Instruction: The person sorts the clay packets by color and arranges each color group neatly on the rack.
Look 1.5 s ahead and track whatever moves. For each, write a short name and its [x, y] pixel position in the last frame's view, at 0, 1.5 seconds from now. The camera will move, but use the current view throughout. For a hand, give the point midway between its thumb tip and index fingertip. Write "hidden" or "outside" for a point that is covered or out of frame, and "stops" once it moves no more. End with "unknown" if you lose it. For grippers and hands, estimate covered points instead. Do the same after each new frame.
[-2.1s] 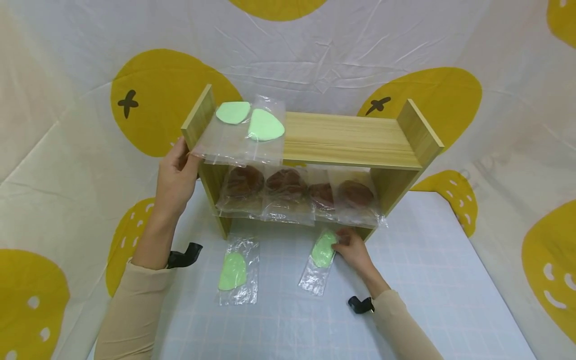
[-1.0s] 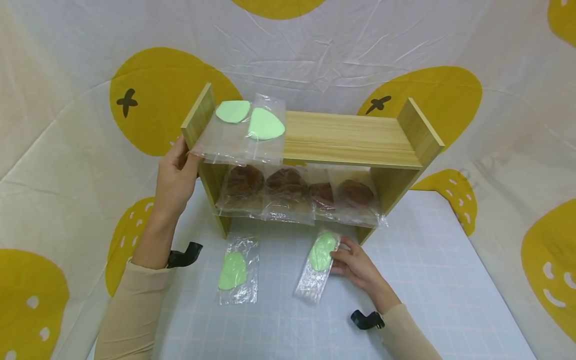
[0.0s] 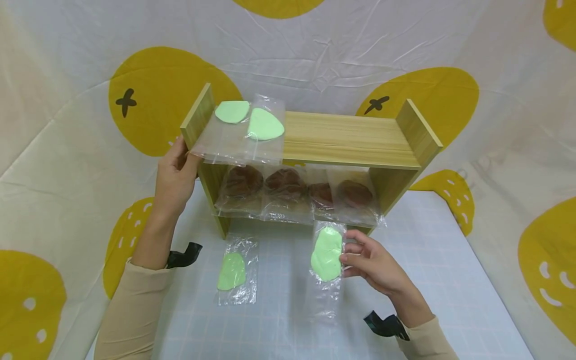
narrow packet of green clay: [326, 270] [324, 124]
right hand: [341, 253] [343, 94]

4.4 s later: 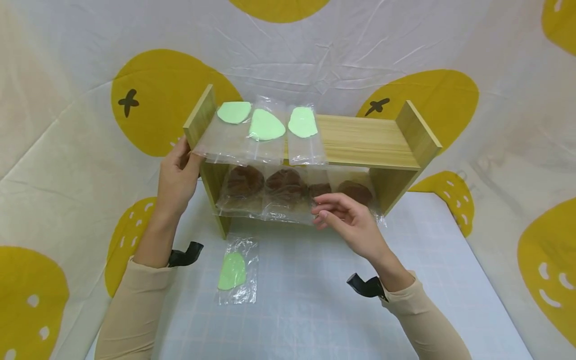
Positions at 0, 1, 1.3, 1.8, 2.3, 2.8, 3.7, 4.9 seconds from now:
wide packet of green clay: [238, 271] [238, 271] [238, 271] [238, 271] [238, 271] [240, 265] [245, 259] [246, 261]
right hand: [317, 210] [281, 247] [273, 241] [260, 233] [254, 241] [255, 246] [252, 247] [252, 253]

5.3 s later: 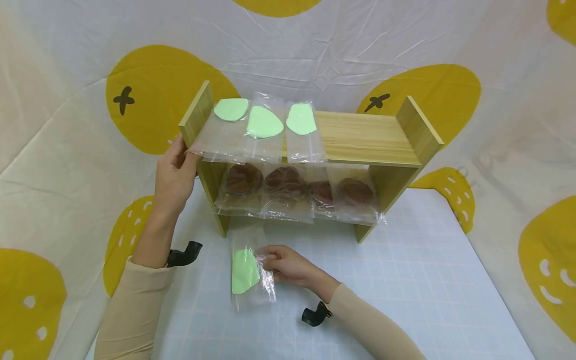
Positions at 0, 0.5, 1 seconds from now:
wide packet of green clay: [251, 269] [262, 270] [272, 262]
right hand: [256, 263] [267, 261] [280, 251]

